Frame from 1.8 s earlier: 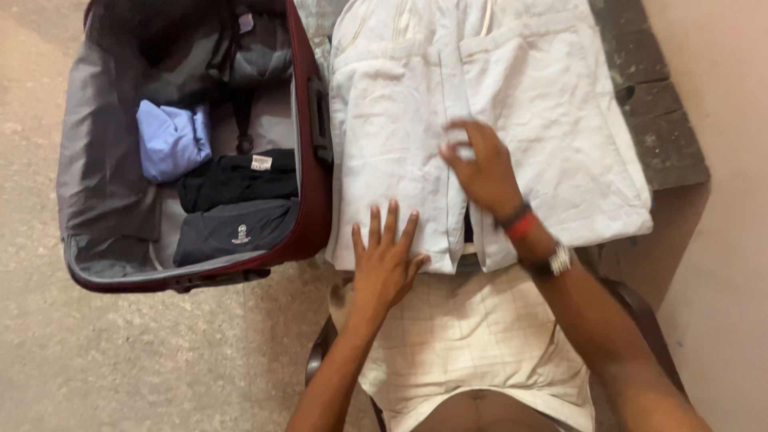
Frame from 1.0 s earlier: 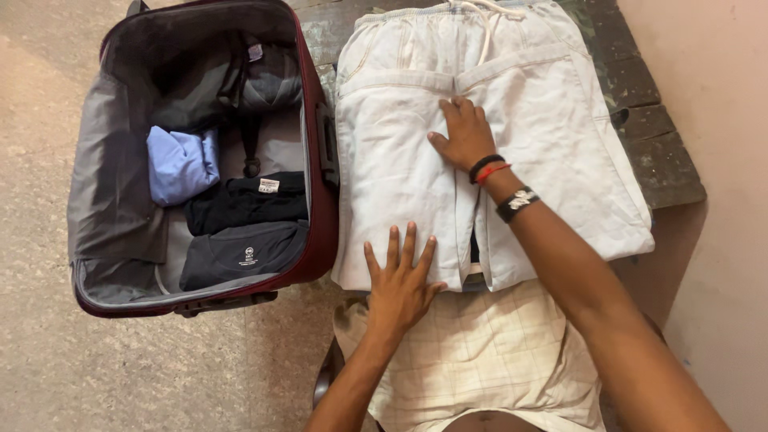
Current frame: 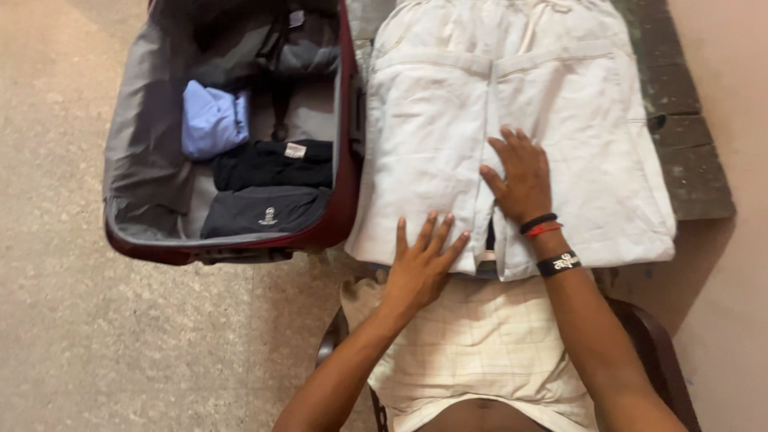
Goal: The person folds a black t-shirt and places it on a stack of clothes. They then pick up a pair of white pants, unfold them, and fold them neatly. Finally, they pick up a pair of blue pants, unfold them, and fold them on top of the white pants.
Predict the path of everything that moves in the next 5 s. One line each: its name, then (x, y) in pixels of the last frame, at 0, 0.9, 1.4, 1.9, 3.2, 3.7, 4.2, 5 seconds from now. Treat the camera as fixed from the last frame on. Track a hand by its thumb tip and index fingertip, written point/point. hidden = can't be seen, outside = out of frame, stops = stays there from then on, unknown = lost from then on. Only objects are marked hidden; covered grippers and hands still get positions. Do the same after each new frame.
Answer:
blue drawstring pants: (212, 120) (221, 120) (193, 76) (526, 182) (517, 187) (528, 207) (515, 214) (513, 207)
left hand: (447, 271)/(465, 234) (268, 136)/(216, 110) (182, 93)/(177, 80) (529, 257)/(513, 202) (436, 198)/(413, 162) (428, 270)/(448, 221) (434, 239)/(436, 194) (461, 260)/(454, 238)
right hand: (482, 169)/(492, 139) (480, 162)/(490, 135) (485, 169)/(496, 142) (552, 196)/(516, 170) (554, 193)/(587, 156) (591, 296)/(587, 250) (559, 250)/(564, 237) (535, 231)/(553, 211)

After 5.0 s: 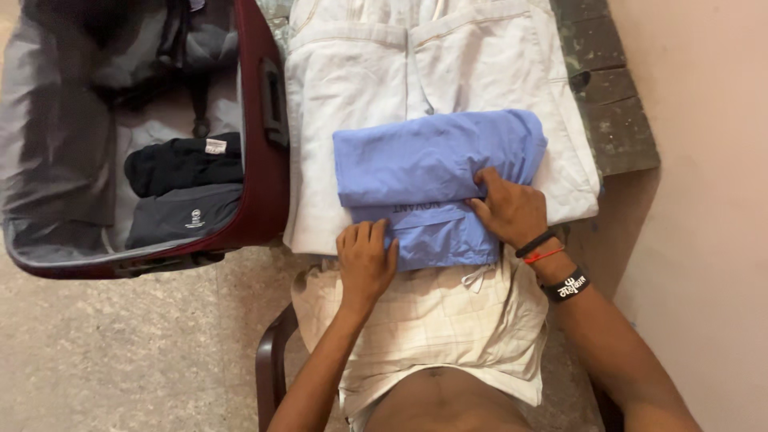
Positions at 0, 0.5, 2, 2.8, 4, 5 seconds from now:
blue drawstring pants: (434, 182) (429, 185) (435, 189) (437, 192) (344, 129) (364, 123)
left hand: (396, 242)/(385, 221) (393, 246)/(382, 226) (397, 267)/(372, 251) (438, 266)/(442, 255) (230, 152)/(217, 147) (221, 151)/(208, 145)
right hand: (467, 201)/(480, 179) (466, 201)/(475, 179) (471, 203)/(480, 183) (504, 184)/(488, 153) (401, 193)/(409, 144) (457, 150)/(484, 108)

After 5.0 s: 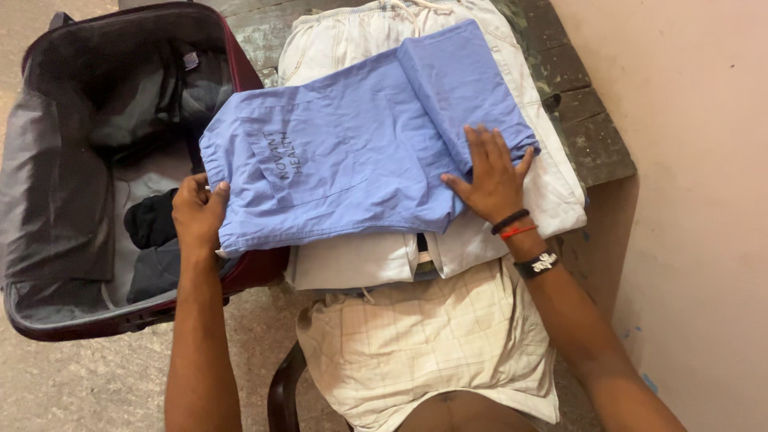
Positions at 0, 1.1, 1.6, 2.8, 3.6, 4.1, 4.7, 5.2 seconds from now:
blue drawstring pants: (360, 150) (350, 166) (391, 156) (377, 148) (402, 221) (398, 204) (369, 171) (340, 196)
left hand: (224, 183)/(210, 179) (146, 217)/(130, 213) (144, 220)/(130, 216) (184, 117)/(188, 113) (231, 249)/(226, 241) (213, 143)/(220, 140) (152, 304)/(151, 301) (255, 317)/(227, 314)
right hand: (450, 170)/(472, 130) (426, 192)/(442, 154) (684, 75)/(727, 62) (556, 54)/(555, 49) (592, 220)/(590, 221) (570, 76)/(576, 77) (624, 210)/(628, 211) (470, 125)/(469, 107)

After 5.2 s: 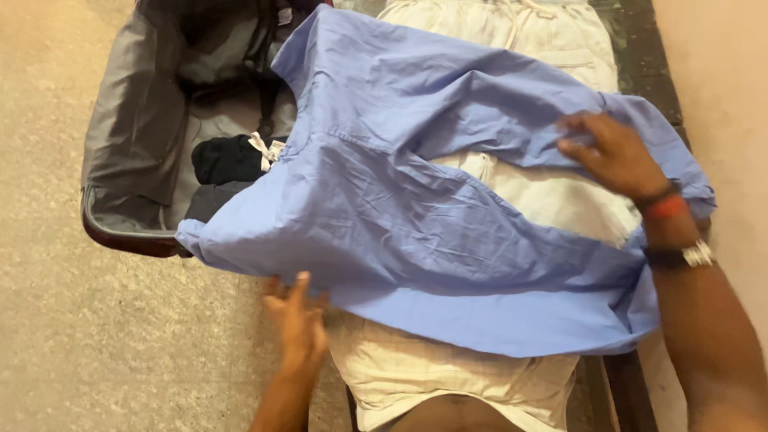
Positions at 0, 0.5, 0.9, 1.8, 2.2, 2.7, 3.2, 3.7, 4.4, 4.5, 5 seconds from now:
blue drawstring pants: (414, 186) (411, 212) (440, 248) (429, 371) (507, 76) (501, 114) (518, 97) (471, 191) (479, 184) (475, 188) (468, 198)
left hand: (303, 279)/(275, 268) (317, 306)/(310, 287) (301, 334)/(296, 305) (257, 184)/(252, 178) (292, 19)/(272, 7) (433, 304)/(423, 295) (417, 281)/(426, 277) (331, 301)/(316, 292) (376, 331)/(382, 317) (352, 375)/(361, 349) (393, 269)/(382, 257)
right hand: (564, 150)/(566, 132) (557, 162)/(568, 155) (534, 200)/(534, 168) (623, 184)/(616, 186) (659, 138)/(664, 136) (623, 257)/(654, 238) (649, 228)/(646, 225) (601, 277)/(595, 270) (569, 246)/(590, 230) (567, 250)/(584, 236) (578, 226)/(602, 207)

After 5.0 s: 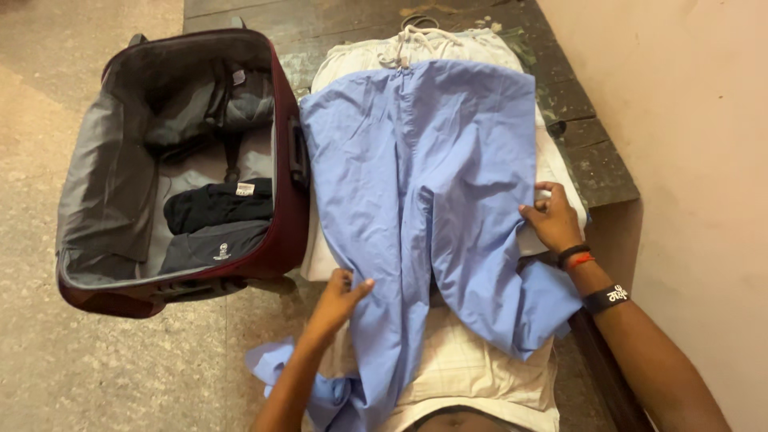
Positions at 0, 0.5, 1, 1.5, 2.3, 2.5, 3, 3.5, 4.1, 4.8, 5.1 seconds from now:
blue drawstring pants: (422, 204) (437, 263) (425, 253) (424, 296) (432, 288) (437, 302) (422, 305) stops
left hand: (366, 281)/(355, 275) (306, 362)/(290, 346) (410, 294)/(407, 281) (425, 381)/(416, 374) (393, 261)/(380, 231) (421, 261)/(422, 229) (411, 258)/(400, 228) (414, 263)/(401, 241) (412, 258)/(408, 248) stops
right hand: (523, 210)/(539, 189) (589, 285)/(595, 272) (488, 220)/(497, 195) (464, 238)/(466, 214) (528, 198)/(532, 187) (451, 236)/(448, 207) (433, 239)/(435, 237) (428, 250)/(424, 237) (432, 245)/(433, 244) (426, 257)/(424, 241) (430, 250)/(428, 243)

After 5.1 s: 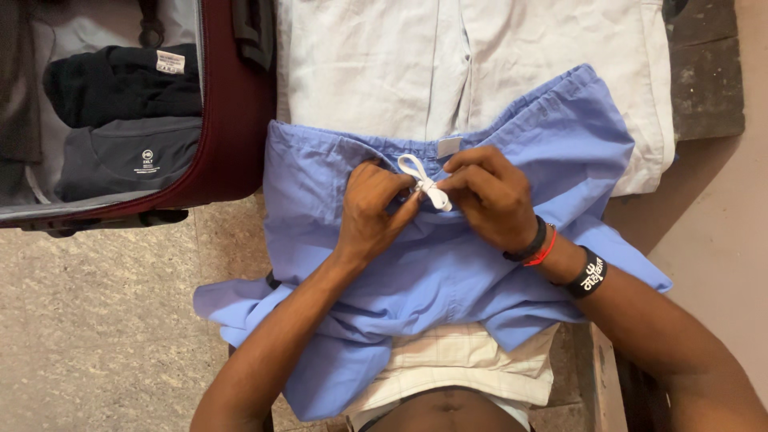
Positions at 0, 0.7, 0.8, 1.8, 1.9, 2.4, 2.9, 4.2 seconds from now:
right hand: (446, 187)/(444, 181) (567, 109)/(583, 111) (568, 104)/(584, 105) (487, 145)/(496, 146) (525, 118)/(529, 126) (452, 187)/(460, 178) (437, 197)/(442, 189) (433, 212)/(440, 200)

